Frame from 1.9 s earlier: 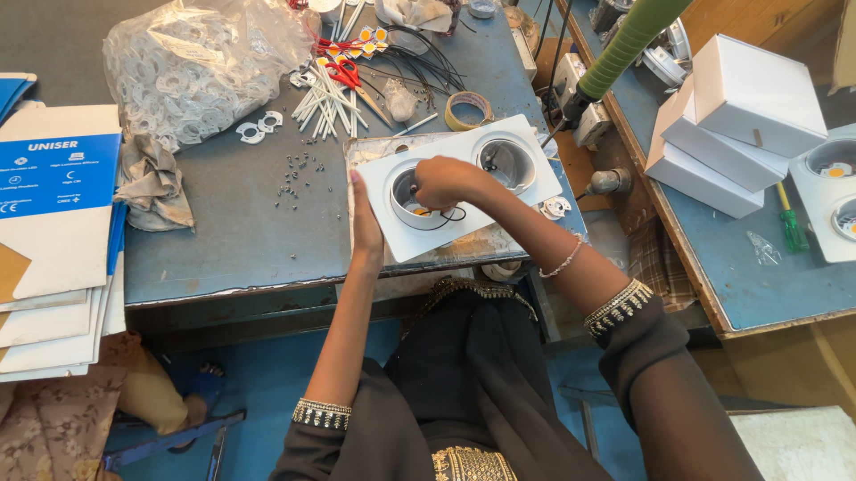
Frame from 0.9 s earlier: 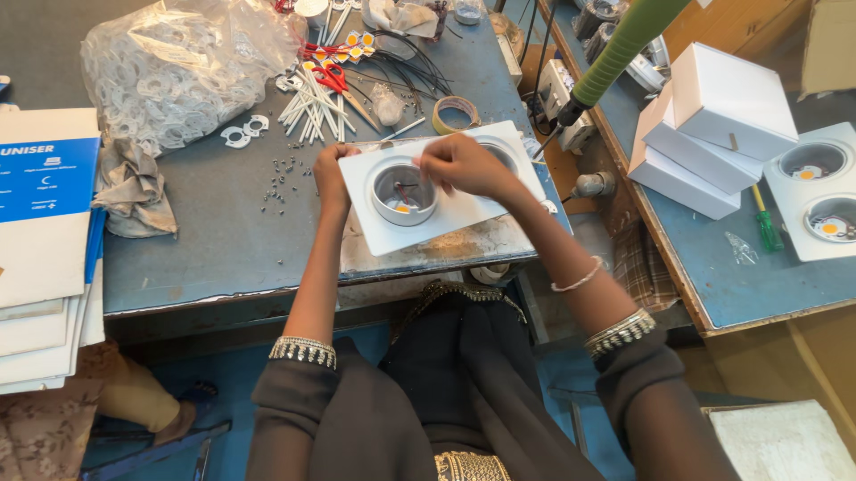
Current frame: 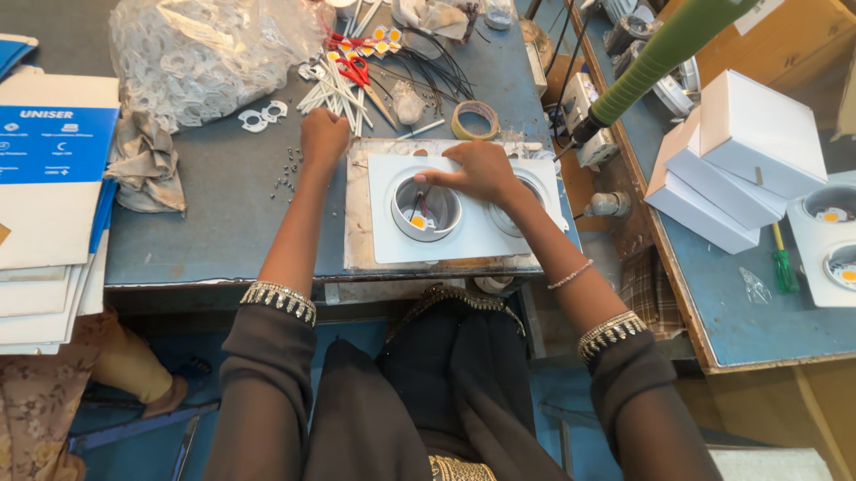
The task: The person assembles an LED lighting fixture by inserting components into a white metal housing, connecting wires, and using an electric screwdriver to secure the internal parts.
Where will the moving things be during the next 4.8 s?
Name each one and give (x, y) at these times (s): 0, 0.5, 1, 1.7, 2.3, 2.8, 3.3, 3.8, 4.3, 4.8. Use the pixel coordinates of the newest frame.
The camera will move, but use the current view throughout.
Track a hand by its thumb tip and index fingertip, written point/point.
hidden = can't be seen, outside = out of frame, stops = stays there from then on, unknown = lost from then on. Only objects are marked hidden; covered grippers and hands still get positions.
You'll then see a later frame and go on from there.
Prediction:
thin white wire sleeve: hidden hidden (438, 62) (501, 87) (437, 43) (455, 51) (476, 61) (490, 53) (492, 42) (461, 67)
yellow LED chip with red and black wires: (419, 222) (419, 222) (409, 216) (403, 217) (395, 237) (406, 228) (420, 216) (412, 217) (407, 220) (408, 224)
left hand: (345, 122)/(339, 129) (353, 105)/(340, 102) (414, 121)/(409, 141) (413, 128)/(422, 127) (378, 125)/(383, 124) unknown
right hand: (421, 184)/(461, 179) (417, 177)/(453, 175) (422, 105)/(417, 112) (454, 110)/(453, 103) (413, 79)/(411, 71) (434, 82)/(437, 78) (460, 68)/(462, 65) (464, 64)/(469, 72) (452, 87)/(456, 85) (435, 117)/(440, 117)

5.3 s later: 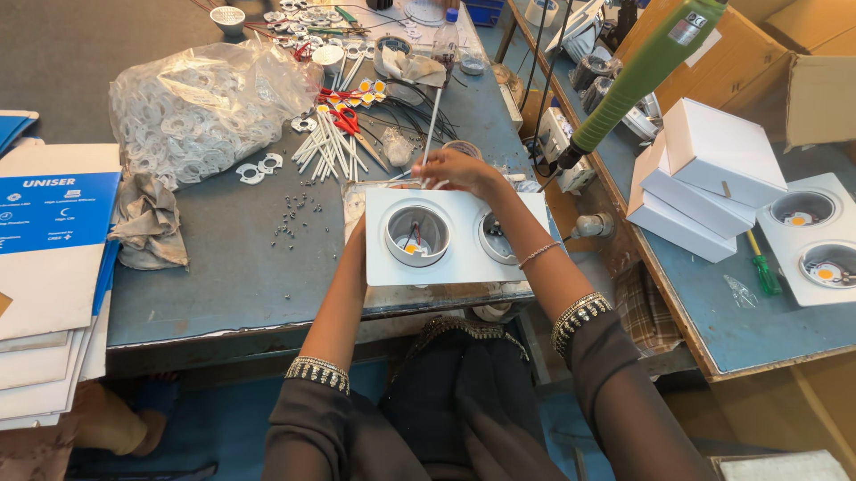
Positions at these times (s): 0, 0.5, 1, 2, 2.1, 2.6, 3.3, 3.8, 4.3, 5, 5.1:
thin white wire sleeve: (433, 123) (426, 161) (436, 156) (419, 172) (412, 174) (413, 174) (413, 172) (415, 172) (415, 173) (451, 166) (451, 166)
left hand: (412, 207)/(425, 208) (408, 208)/(421, 212) (402, 207)/(417, 211) (412, 208)/(421, 214) (408, 209)/(420, 215) (411, 207)/(424, 215) (408, 203)/(424, 212) (411, 204)/(426, 215) (370, 220)/(380, 239) (408, 254)/(386, 239) (409, 252)/(378, 226)
right hand: (418, 175)/(417, 176) (424, 193)/(423, 192) (420, 186)/(422, 186) (410, 186)/(417, 196) (411, 188)/(417, 198) (412, 183)/(417, 194) (412, 180)/(415, 193) (412, 180)/(415, 191) (413, 179)/(415, 191) (442, 233)/(447, 204) (441, 240)/(447, 205)

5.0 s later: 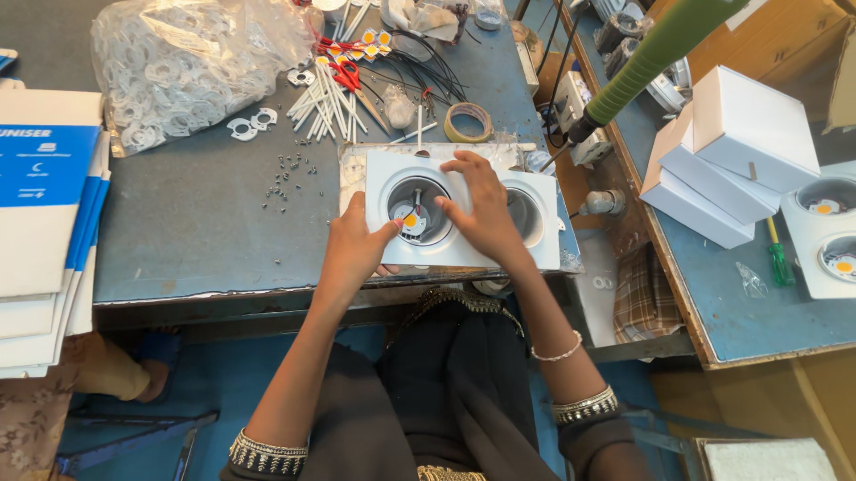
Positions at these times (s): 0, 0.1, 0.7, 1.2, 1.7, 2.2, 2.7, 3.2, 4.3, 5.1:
left hand: (400, 223)/(377, 205) (401, 221)/(370, 191) (413, 208)/(403, 197) (395, 202)/(398, 195) (398, 198)/(402, 191) (398, 214)/(395, 211) (396, 222)/(390, 220) (401, 221)/(397, 216) (405, 217)/(409, 203) (404, 214)/(410, 200)
right hand: (439, 202)/(447, 170) (437, 210)/(446, 172) (443, 209)/(448, 179) (445, 210)/(448, 181) (444, 211)/(445, 183) (437, 219)/(417, 207) (436, 221)/(418, 209) (432, 222)/(421, 216) (431, 215)/(420, 202) (435, 213)/(418, 203)

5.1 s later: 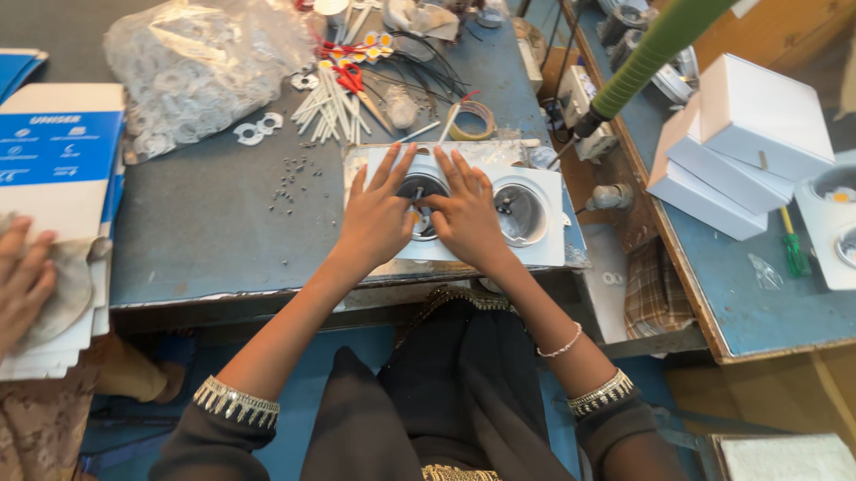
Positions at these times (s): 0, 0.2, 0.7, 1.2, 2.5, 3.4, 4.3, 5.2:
green electric screwdriver: (642, 60) (642, 60) (642, 60) (642, 60) (642, 60) (642, 60) (642, 57) (565, 89)
left hand: (406, 217)/(412, 202) (404, 217)/(418, 199) (400, 215)/(409, 205) (396, 218)/(407, 208) (422, 201)/(424, 188) (409, 196)/(409, 189) stops
right hand: (437, 215)/(420, 205) (434, 215)/(416, 204) (571, 203)/(575, 178) (539, 200)/(544, 193) (433, 197)/(432, 196) (441, 216)/(429, 205) (674, 38)/(671, 13) (584, 114)/(536, 71)

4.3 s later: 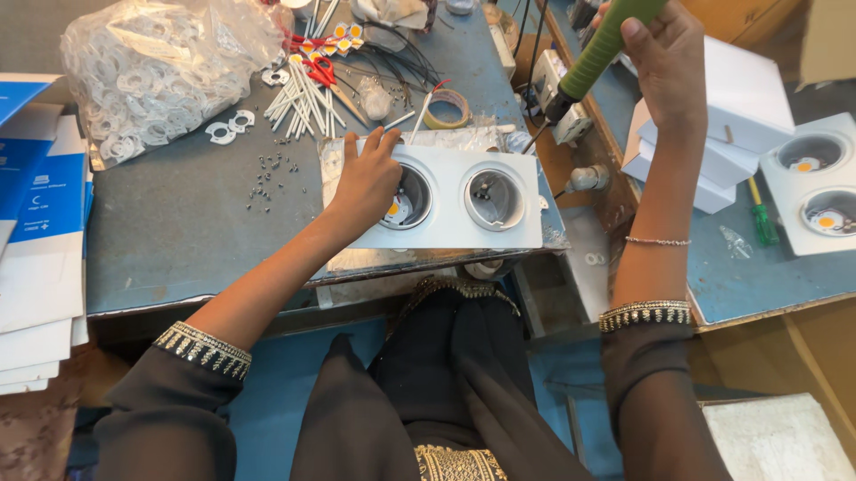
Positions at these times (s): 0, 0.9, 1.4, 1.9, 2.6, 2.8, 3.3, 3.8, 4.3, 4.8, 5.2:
green electric screwdriver: (605, 43) (528, 74) (513, 86) (507, 84) (496, 77) (500, 78) (511, 85) (505, 87) (509, 88) (489, 87) (458, 98)
left hand: (384, 185)/(386, 182) (384, 185)/(384, 183) (384, 189)/(385, 184) (383, 191)/(384, 185) (386, 187)/(388, 189) (373, 204)/(380, 202) (377, 208)/(384, 205) (376, 208)/(386, 204) (377, 205)/(385, 205) (378, 206)/(382, 209) (377, 200)/(378, 202)
right hand: (632, 23)/outside (544, 97)/(498, 56) (519, 110)/(484, 72) (512, 105)/(480, 69) (499, 96)/(469, 63) (508, 99)/(476, 63) (521, 107)/(484, 66) (512, 112)/(477, 73) (512, 114)/(480, 76) (493, 111)/(464, 69) (451, 126)/(433, 82)

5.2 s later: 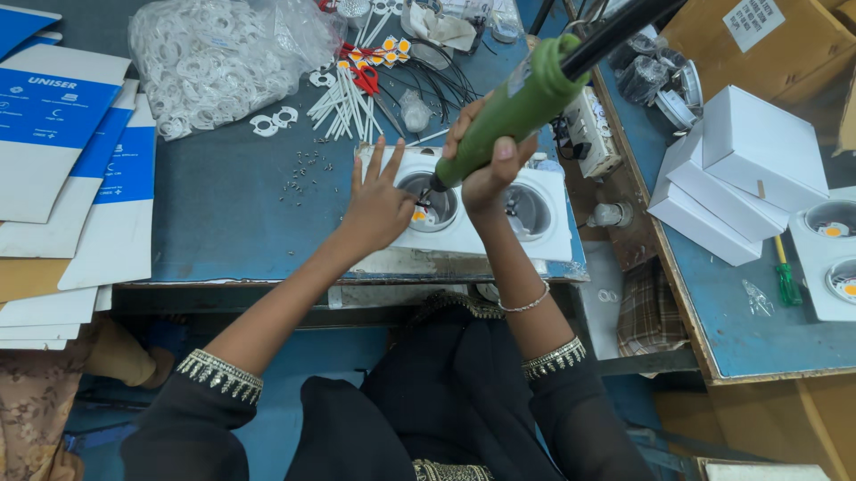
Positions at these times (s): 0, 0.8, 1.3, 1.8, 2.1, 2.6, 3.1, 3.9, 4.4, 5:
green electric screwdriver: (511, 114) (506, 82) (476, 69) (500, 74) (519, 76) (510, 80) (494, 85) (506, 82) (510, 91) (467, 83)
left hand: (413, 203)/(413, 205) (409, 207)/(406, 210) (405, 211)/(405, 193) stops
right hand: (508, 138)/(492, 96) (508, 98)/(483, 77) (479, 77)/(461, 61) (506, 78)/(482, 71) (534, 77)/(509, 71) (520, 83)/(500, 73) (449, 91)/(478, 69) (461, 80)/(495, 68) (453, 122)/(470, 90) (429, 137)/(432, 104)

